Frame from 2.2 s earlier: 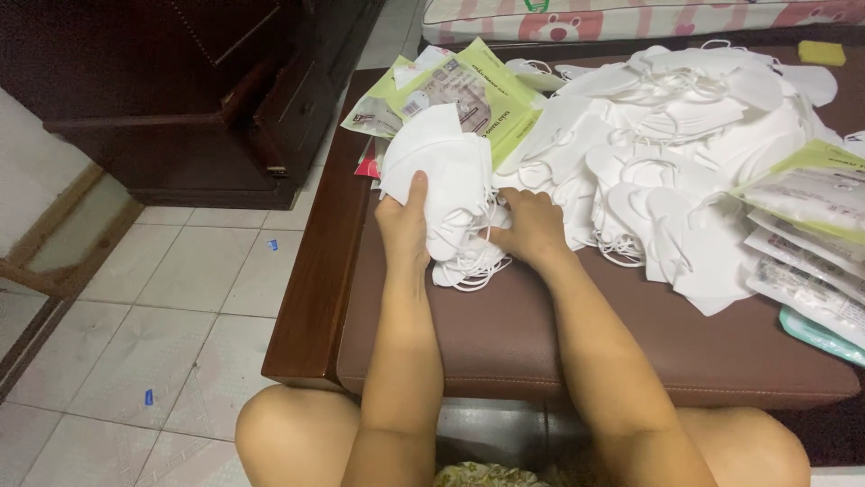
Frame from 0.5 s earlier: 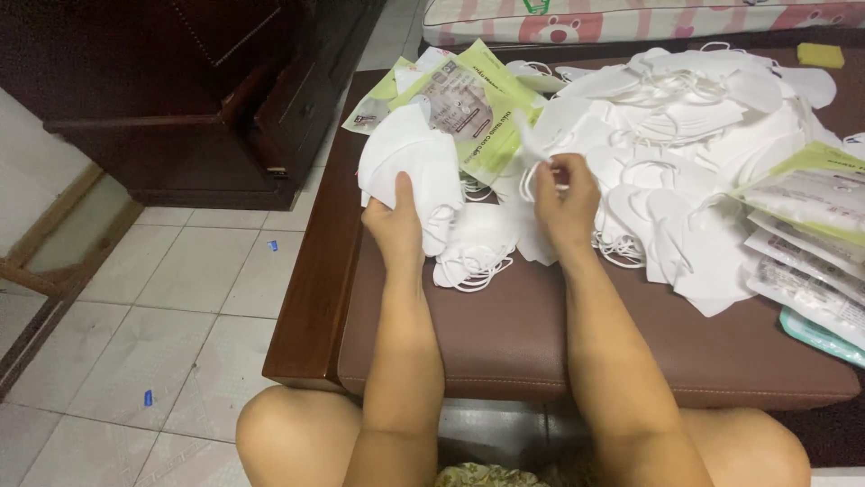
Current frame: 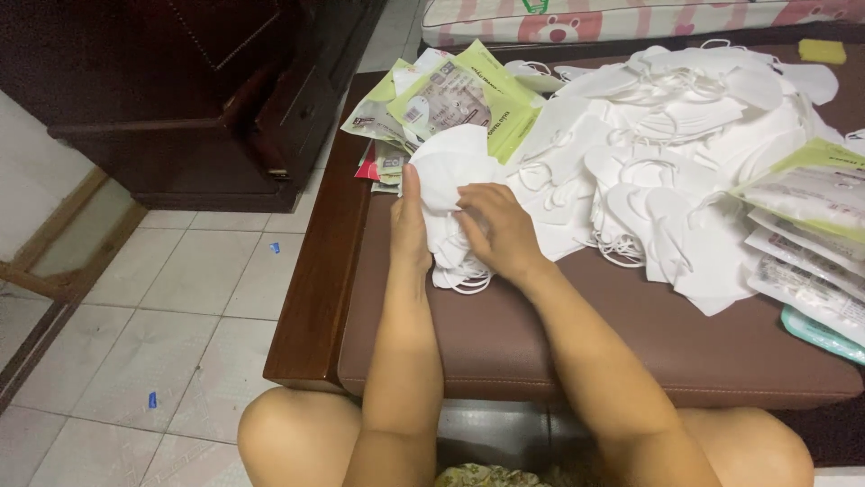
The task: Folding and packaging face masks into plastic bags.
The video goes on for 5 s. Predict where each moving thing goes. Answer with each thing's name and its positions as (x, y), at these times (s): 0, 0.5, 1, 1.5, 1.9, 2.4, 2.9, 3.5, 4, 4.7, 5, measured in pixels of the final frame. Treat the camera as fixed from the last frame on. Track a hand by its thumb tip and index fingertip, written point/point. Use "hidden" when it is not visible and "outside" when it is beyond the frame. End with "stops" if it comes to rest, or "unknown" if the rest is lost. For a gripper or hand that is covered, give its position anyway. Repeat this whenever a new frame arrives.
stack of white face masks: (451, 183) (427, 175) (430, 177) (421, 174) (421, 175) (461, 194) (431, 177) stops
white face mask: hidden (476, 245) (480, 242) (495, 194) (520, 157) (467, 185) hidden hidden hidden hidden hidden
white face mask: hidden hidden hidden hidden hidden hidden (472, 249) (484, 226) (487, 183) (440, 176) hidden
left hand: (407, 164)/(435, 173) (400, 173)/(395, 177) (406, 169)/(399, 172) (399, 171)/(392, 174) (406, 173)/(400, 173) (434, 167)/(443, 179) (413, 173)/(398, 175) (414, 175)/(399, 177) (434, 179)/(420, 181) (412, 173)/(398, 177) (418, 174)/(403, 177)
right hand: (461, 215)/(459, 204) (483, 238)/(486, 210) (487, 230)/(499, 213) (524, 183)/(527, 172) (565, 158)/(577, 147) (501, 191)/(505, 169) (471, 240)/(485, 204) (498, 210)/(500, 201) (515, 174)/(524, 173) (464, 256)/(478, 225) (470, 253)/(485, 233)

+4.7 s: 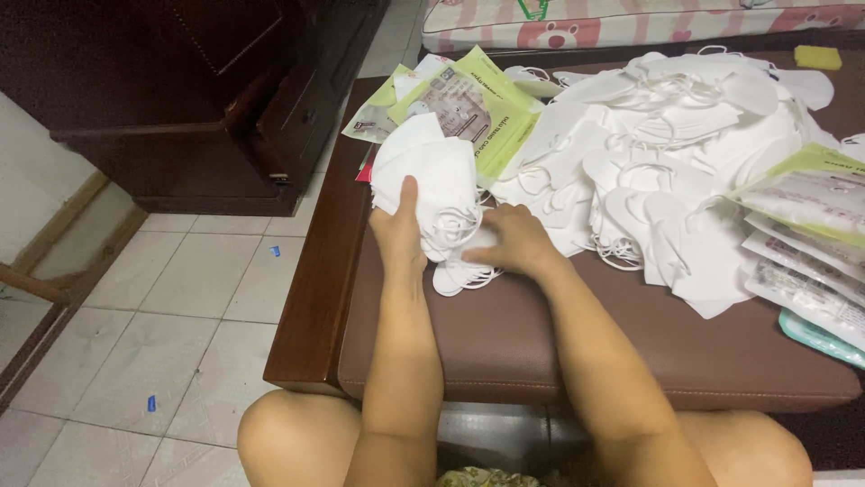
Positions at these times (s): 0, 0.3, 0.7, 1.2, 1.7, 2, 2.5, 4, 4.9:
stack of white face masks: (428, 180) (433, 181) (418, 176) (447, 188) (449, 187) (426, 182) (428, 182) (424, 180) (411, 179)
white face mask: hidden (470, 257) (499, 206) (454, 191) (446, 176) hidden hidden hidden hidden
white face mask: hidden hidden hidden hidden hidden hidden (468, 259) (480, 242) (499, 213)
left hand: (412, 176)/(398, 180) (418, 177)/(403, 180) (397, 172)/(385, 176) (433, 179)/(425, 183) (446, 190)/(434, 185) (412, 179)/(401, 178) (414, 178)/(399, 177) (411, 178)/(398, 178) (399, 175)/(384, 176)
right hand: (464, 259)/(477, 227) (469, 255)/(484, 235) (517, 190)/(518, 184) (497, 205)/(480, 196) (477, 208)/(474, 195) (478, 228)/(485, 206) (483, 252)/(485, 233) (494, 245)/(505, 218) (517, 205)/(520, 193)

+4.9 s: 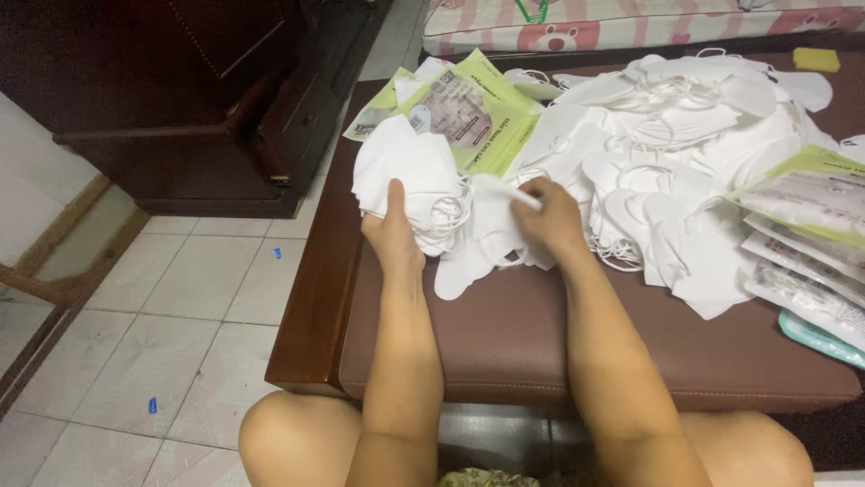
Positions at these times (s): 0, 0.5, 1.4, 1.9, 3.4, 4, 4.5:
stack of white face masks: (411, 180) (405, 179) (449, 194) (470, 213) (447, 193) (475, 203) (482, 195)
white face mask: (497, 214) (521, 175) hidden hidden hidden hidden hidden
white face mask: hidden (465, 256) (518, 164) (477, 206) hidden hidden hidden
white face mask: hidden hidden (452, 286) (452, 286) (509, 190) (487, 212) (489, 203)
left hand: (399, 176)/(384, 177) (400, 178)/(384, 176) (438, 187)/(430, 188) (473, 199)/(456, 199) (451, 191)/(435, 187) (466, 196)/(449, 186) (454, 194)/(440, 190)
right hand: (516, 206)/(519, 194) (541, 176)/(550, 162) (551, 160)/(553, 161) (488, 202)/(497, 192) (528, 185)/(545, 166) (506, 194)/(518, 182) (508, 186)/(516, 177)

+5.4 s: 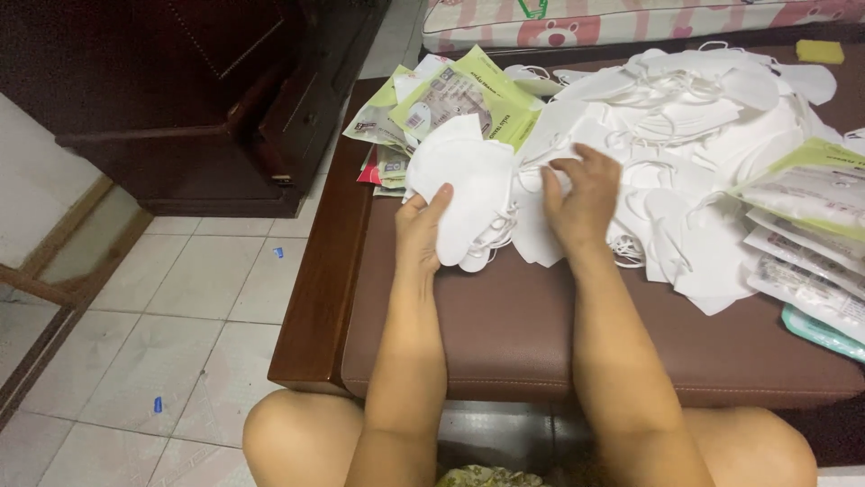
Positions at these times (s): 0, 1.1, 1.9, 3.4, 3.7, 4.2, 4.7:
stack of white face masks: (462, 189) (478, 196) (470, 189) (480, 214) (411, 185) (423, 195) (430, 199)
left hand: (448, 189)/(443, 190) (460, 191)/(456, 191) (473, 194)/(466, 191) (467, 193)/(428, 171) (388, 171)/(394, 188) (411, 189)/(345, 158) (423, 194)/(360, 167)
right hand: (545, 170)/(551, 166) (537, 161)/(559, 148) (526, 189)/(531, 163) (556, 175)/(554, 173) (501, 207)/(526, 182) (529, 199)/(532, 193) (513, 219)/(527, 202)

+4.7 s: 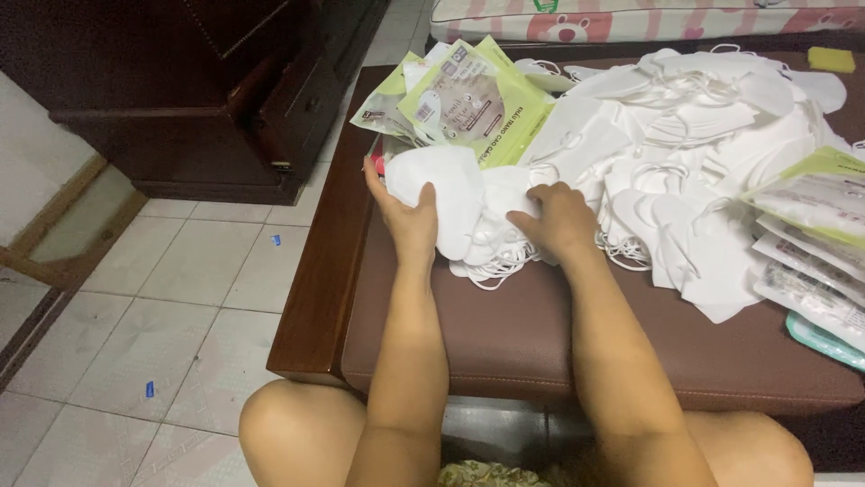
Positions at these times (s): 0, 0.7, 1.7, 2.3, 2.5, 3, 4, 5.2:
stack of white face masks: (437, 193) (471, 212) (420, 182) (450, 188) (407, 177) (434, 182) stops
white face mask: (506, 203) (506, 185) hidden hidden hidden hidden hidden hidden
white face mask: hidden hidden (518, 193) (458, 190) hidden hidden hidden hidden
left hand: (430, 189)/(367, 159) (450, 185)/(457, 176) (398, 190)/(402, 174) (426, 175)/(422, 174) (380, 168)/(392, 163) (396, 171)/(399, 168) stops
right hand: (518, 217)/(533, 200) (534, 174)/(541, 170) (551, 172)/(555, 165) (523, 172)/(541, 145) (509, 200)/(530, 177) (516, 216)/(523, 205) (522, 203)/(527, 200) (516, 220)/(521, 201)

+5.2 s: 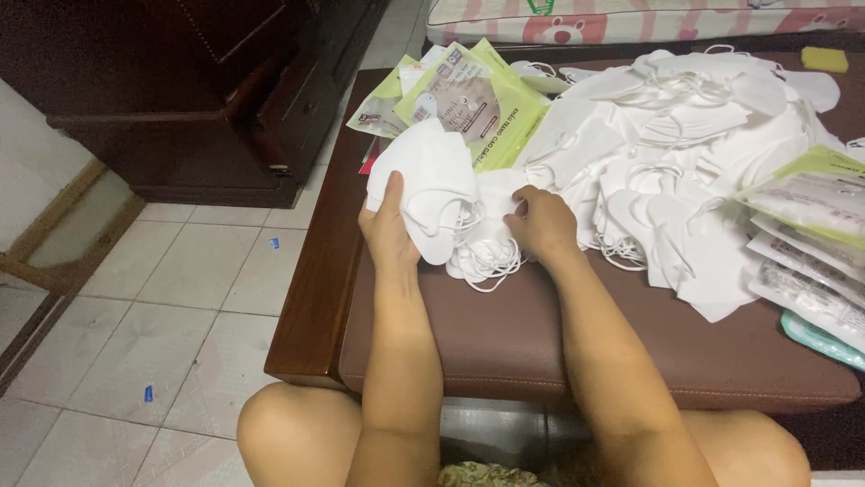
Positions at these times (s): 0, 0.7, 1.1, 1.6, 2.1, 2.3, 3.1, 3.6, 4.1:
stack of white face masks: (426, 184) (428, 187) (408, 185) (458, 204) (421, 188) (410, 182) (417, 185) (436, 194) (476, 220)
white face mask: hidden (501, 208) (525, 137) (468, 194) hidden hidden hidden hidden hidden
white face mask: hidden hidden hidden hidden (496, 210) (525, 175) hidden hidden hidden
white face mask: hidden hidden hidden hidden hidden hidden (494, 209) (540, 158) (479, 209)
left hand: (398, 172)/(391, 173) (404, 175)/(396, 175) (387, 171)/(380, 172) (438, 179)/(427, 178) (393, 172)/(387, 174) (383, 170)/(379, 172) (380, 176)/(388, 173) (411, 182)/(376, 155) (455, 190)/(448, 186)
right hand: (513, 221)/(519, 203) (516, 221)/(520, 210) (554, 164)/(564, 155) (510, 185)/(518, 165) (512, 217)/(515, 207) (558, 169)/(561, 157) (505, 222)/(522, 194) (589, 161)/(593, 158) (508, 183)/(512, 186)

